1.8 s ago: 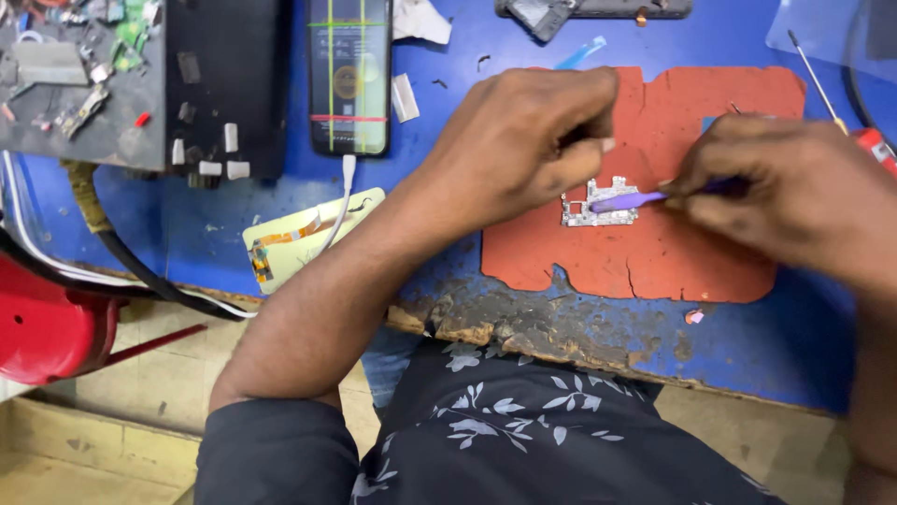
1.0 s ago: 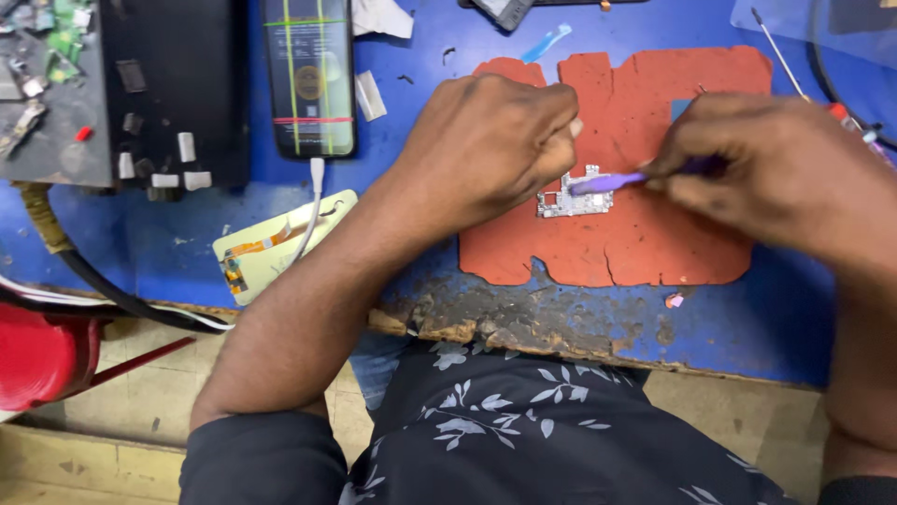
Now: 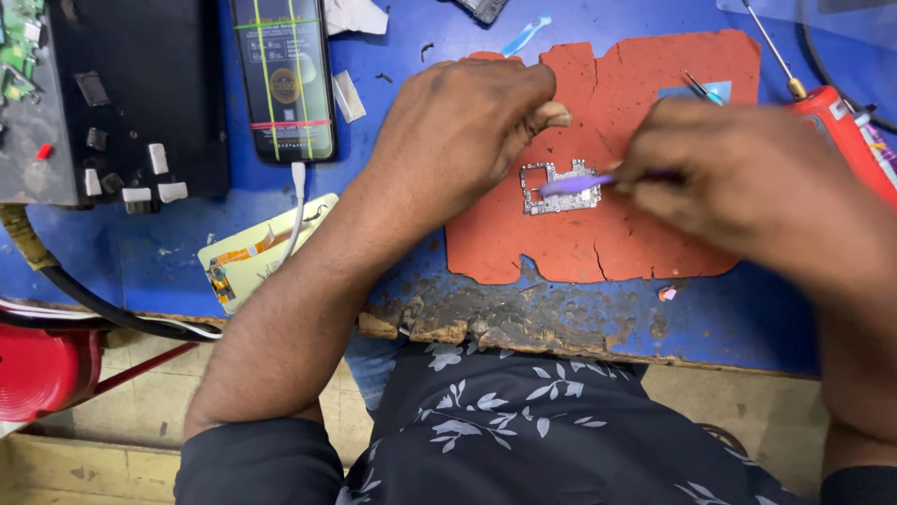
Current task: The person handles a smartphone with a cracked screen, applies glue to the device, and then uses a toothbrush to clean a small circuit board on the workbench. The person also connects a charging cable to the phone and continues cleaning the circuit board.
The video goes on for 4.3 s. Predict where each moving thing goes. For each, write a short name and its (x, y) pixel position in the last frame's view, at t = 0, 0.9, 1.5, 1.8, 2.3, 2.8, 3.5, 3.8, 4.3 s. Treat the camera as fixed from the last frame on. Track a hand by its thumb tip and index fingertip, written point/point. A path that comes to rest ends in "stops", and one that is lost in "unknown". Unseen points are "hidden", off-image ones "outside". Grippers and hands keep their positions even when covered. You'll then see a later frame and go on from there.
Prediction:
purple toothbrush: (607, 178) (593, 186) (597, 182) (597, 187) (627, 168) (614, 177) (629, 169) (630, 174) (605, 189)
left hand: (565, 116)/(519, 112) (555, 114)/(539, 108) (545, 118)/(520, 111) (543, 133)/(527, 118) (530, 130)/(519, 124) (538, 122)/(530, 106) (538, 117)/(529, 91) (557, 131)/(554, 104) (563, 126)/(552, 88)

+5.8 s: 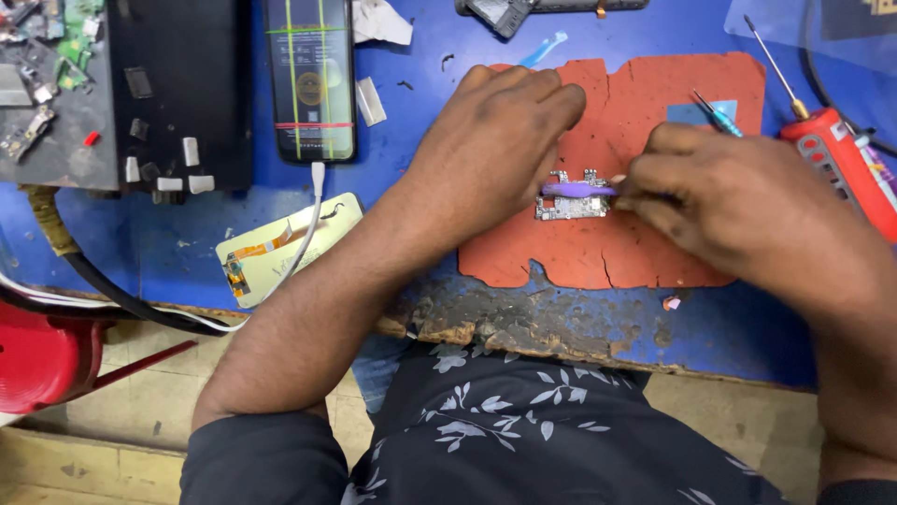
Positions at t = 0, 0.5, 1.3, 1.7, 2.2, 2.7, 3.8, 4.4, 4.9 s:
purple toothbrush: (610, 191) (626, 197) (629, 197) (628, 188) (621, 199) (604, 196) (632, 185) (635, 185) (608, 199)
left hand: (548, 143)/(560, 122) (541, 139)/(554, 126) (545, 159)/(557, 127) (545, 169)/(555, 129) (543, 159)/(554, 131) stops

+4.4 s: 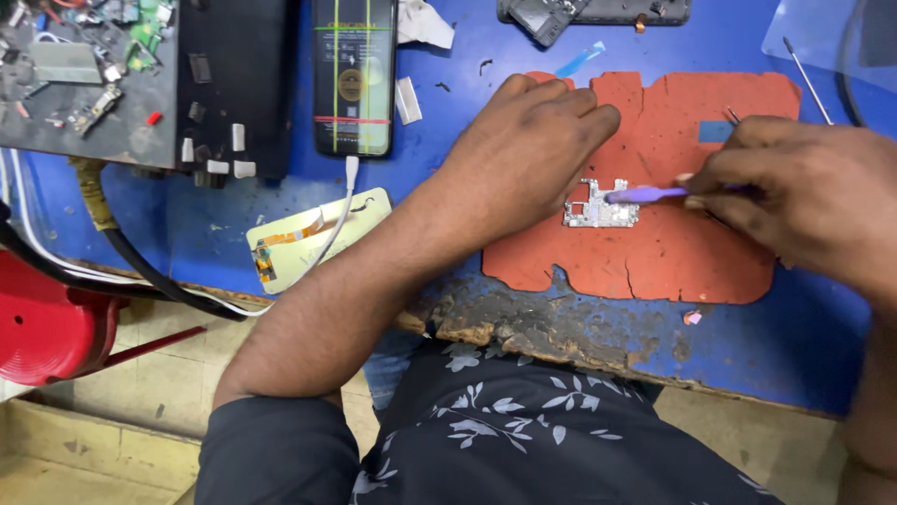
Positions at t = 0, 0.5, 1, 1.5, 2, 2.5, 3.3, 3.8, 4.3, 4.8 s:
purple toothbrush: (674, 192) (646, 203) (637, 204) (672, 192) (654, 213) (635, 218) (686, 190) (648, 199) (642, 197) (679, 181)
left hand: (582, 167)/(595, 134) (583, 161)/(597, 132) (579, 153)/(594, 132) (586, 147)/(596, 131) stops
right hand: (682, 215)/(676, 197) (672, 218)/(673, 199) (676, 219)/(674, 200) (685, 212)/(676, 197) (688, 232)/(676, 214) (694, 234)/(677, 219) (684, 205)/(681, 192) (680, 211)/(679, 197) (681, 213)/(672, 196) (693, 208)/(686, 184)

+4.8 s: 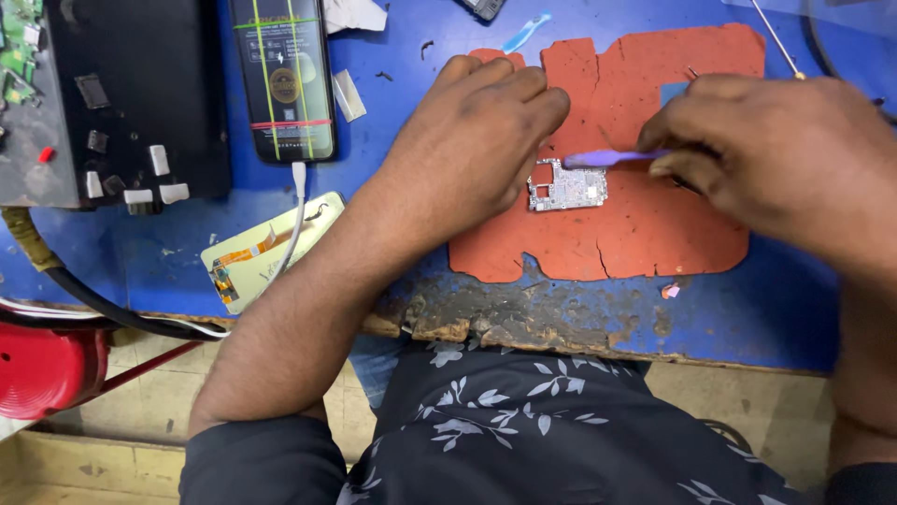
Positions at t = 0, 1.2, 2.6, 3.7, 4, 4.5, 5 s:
purple toothbrush: (636, 156) (616, 192) (626, 173) (593, 185) (596, 181) (622, 171) (611, 178)
left hand: (532, 137)/(542, 123) (528, 160)/(534, 153) (528, 165)/(535, 153) (528, 164)/(535, 155) (532, 161)/(538, 153) (517, 172)/(530, 155) (527, 167)/(531, 155)
right hand: (654, 182)/(644, 158) (650, 201)/(641, 188) (650, 191)/(636, 176) (647, 194)/(627, 182) (653, 192)/(634, 180) (646, 195)/(637, 182) (634, 195)/(624, 180)

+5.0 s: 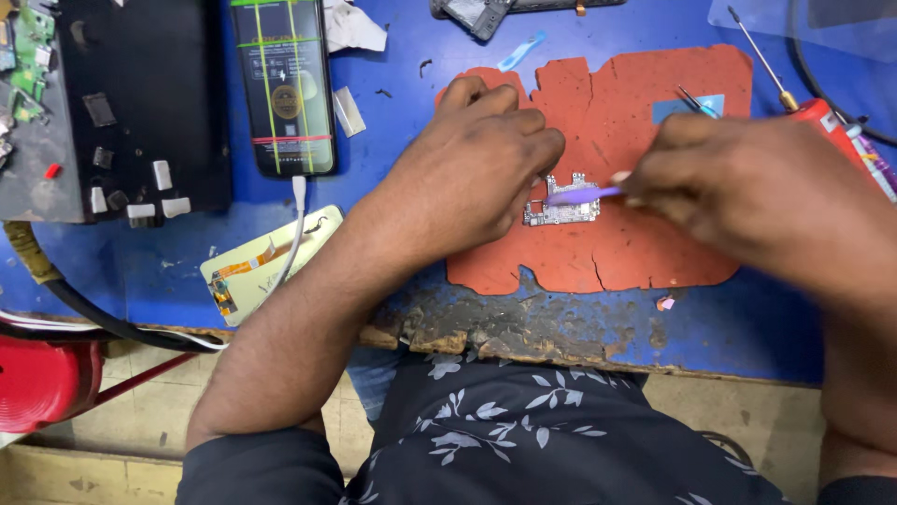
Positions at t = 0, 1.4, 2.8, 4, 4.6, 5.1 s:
purple toothbrush: (612, 191) (602, 194) (617, 209) (631, 184) (625, 176) (603, 185)
left hand: (530, 180)/(534, 167) (521, 179)/(532, 167) (518, 175)/(531, 168) (525, 176)/(531, 168) (517, 172)/(522, 170) (509, 175)/(521, 174)
right hand: (635, 208)/(625, 193) (643, 211)/(634, 195) (645, 230)/(623, 210) (657, 214)/(632, 190) (648, 203)/(618, 176) (644, 204)/(616, 178)

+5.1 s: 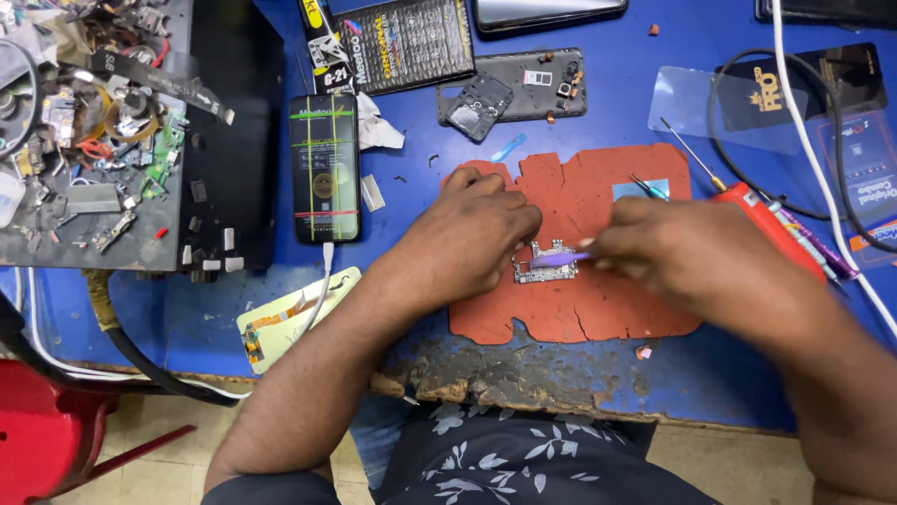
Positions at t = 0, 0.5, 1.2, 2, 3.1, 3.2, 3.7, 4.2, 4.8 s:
purple toothbrush: (584, 255) (570, 261) (594, 249) (572, 254) (585, 243) (586, 237) (583, 219) (588, 234) (575, 217)
left hand: (507, 246)/(517, 245) (511, 248)/(518, 244) (509, 245)/(518, 242) (515, 243)/(521, 239) (515, 240)/(523, 231) (513, 240)/(518, 228) (503, 242)/(512, 220) outside (253, 363)/(243, 356)
right hand: (618, 271)/(594, 250) (618, 275)/(591, 253) (613, 270)/(592, 249) (611, 265)/(582, 244) (619, 259)/(597, 235) (618, 250)/(604, 230) (595, 228)/(585, 209) (582, 251)/(579, 232) (591, 223)/(582, 207)

